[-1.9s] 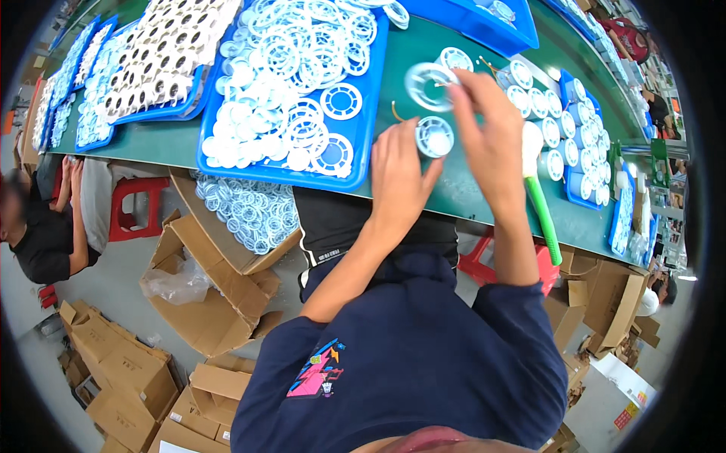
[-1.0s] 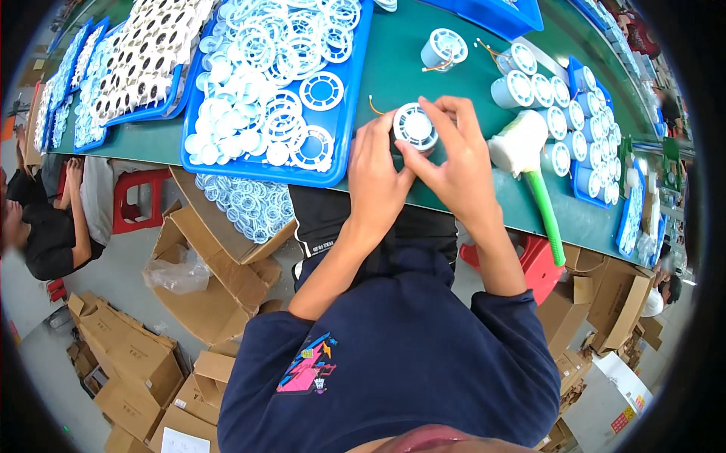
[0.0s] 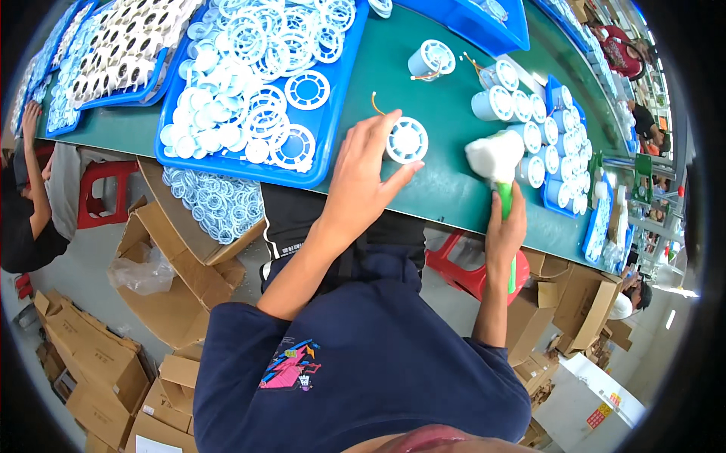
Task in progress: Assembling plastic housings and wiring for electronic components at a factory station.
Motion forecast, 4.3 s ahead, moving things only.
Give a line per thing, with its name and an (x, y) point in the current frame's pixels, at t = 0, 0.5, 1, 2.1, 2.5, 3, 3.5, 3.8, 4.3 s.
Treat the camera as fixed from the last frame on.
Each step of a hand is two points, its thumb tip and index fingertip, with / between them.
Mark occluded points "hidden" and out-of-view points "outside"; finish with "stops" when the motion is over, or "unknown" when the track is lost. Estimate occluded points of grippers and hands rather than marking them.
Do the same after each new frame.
light blue housing with wire: (405, 140) (412, 137) (409, 141) (514, 147) stops
light blue housing with wire: (432, 60) (432, 60) (432, 60) (432, 60) (442, 43) (404, 114) (420, 129) (427, 117) (419, 131)
slotted plastic ring cover: (406, 139) (415, 136) (413, 140) (516, 147) stops
cloth-wrapped mallet with green handle: (501, 181) (489, 159) (499, 159) (490, 220) (476, 182) (484, 183) stops
left hand: (417, 169)/(398, 116) (416, 163)/(407, 112) (418, 165)/(387, 101) (460, 155)/(445, 114) (453, 71)/(437, 35) (394, 137)/(394, 92) (410, 155)/(412, 106) (431, 156)/(412, 107) (428, 154)/(406, 108)
right hand: (499, 194)/(515, 179) (495, 167)/(481, 172) (506, 166)/(488, 156) (489, 244)/(494, 228) (476, 195)/(490, 176) (482, 189)/(483, 178) (412, 146)/(419, 109) (353, 144)/(334, 113) (242, 158)/(232, 149)

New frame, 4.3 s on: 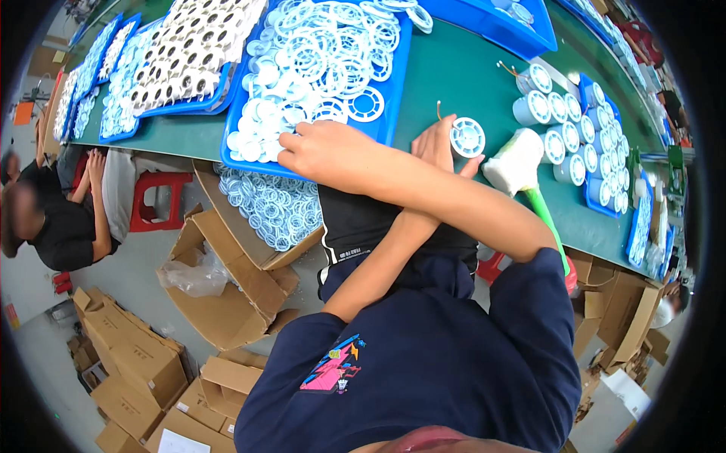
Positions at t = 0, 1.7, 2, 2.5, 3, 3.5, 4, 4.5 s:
slotted plastic ring cover: (365, 104) (456, 82) (463, 83) (465, 142) stops
cloth-wrapped mallet with green handle: (525, 183) (525, 183) (525, 183) (525, 183) (525, 183) (525, 183) (525, 183) (560, 182)
left hand: (476, 160)/(453, 117) (470, 165)/(453, 123) (474, 164)/(456, 121) (467, 164)/(453, 124) (460, 165)/(452, 125) (469, 165)/(452, 117) (478, 167)/(457, 121) (478, 166)/(456, 119)
right hand: (305, 163)/(296, 156) (450, 92)/(457, 68) (456, 96)/(458, 69) (459, 162)/(464, 124) (459, 160)/(465, 124) (460, 161)/(465, 123) (477, 162)/(482, 127) (556, 192)/(547, 179)

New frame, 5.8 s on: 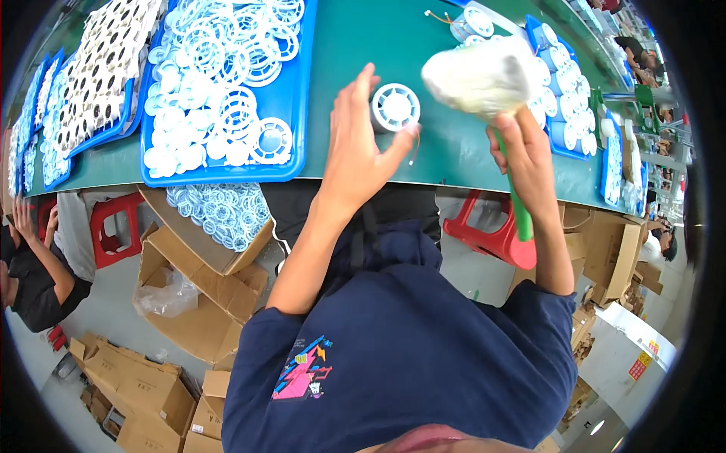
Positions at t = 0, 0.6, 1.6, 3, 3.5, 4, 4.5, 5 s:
light blue housing with wire: (395, 109) (394, 107) (440, 31) (440, 39) stops
slotted plastic ring cover: (396, 106) (396, 106) (444, 30) (447, 36) stops
cloth-wrapped mallet with green handle: (495, 111) (455, 64) (478, 145) (470, 145) (472, 144) (470, 143) (468, 139) (474, 134)
small white plastic disc: (396, 106) (396, 106) (444, 30) (447, 36) stops
bunch of wired blue housings: hidden hidden hidden outside outside outside outside (368, 68)
left hand: (407, 126)/(373, 66) (399, 124)/(358, 68) (442, 55)/(418, 19) outside outside outside outside (351, 83)/(377, 65)
right hand: (496, 110)/(484, 109) (465, 79)/(462, 81) (477, 162)/(485, 127) (468, 161)/(476, 132) (471, 161)/(478, 134) (470, 159)/(478, 130) (468, 158)/(476, 128) (476, 153)/(483, 124)

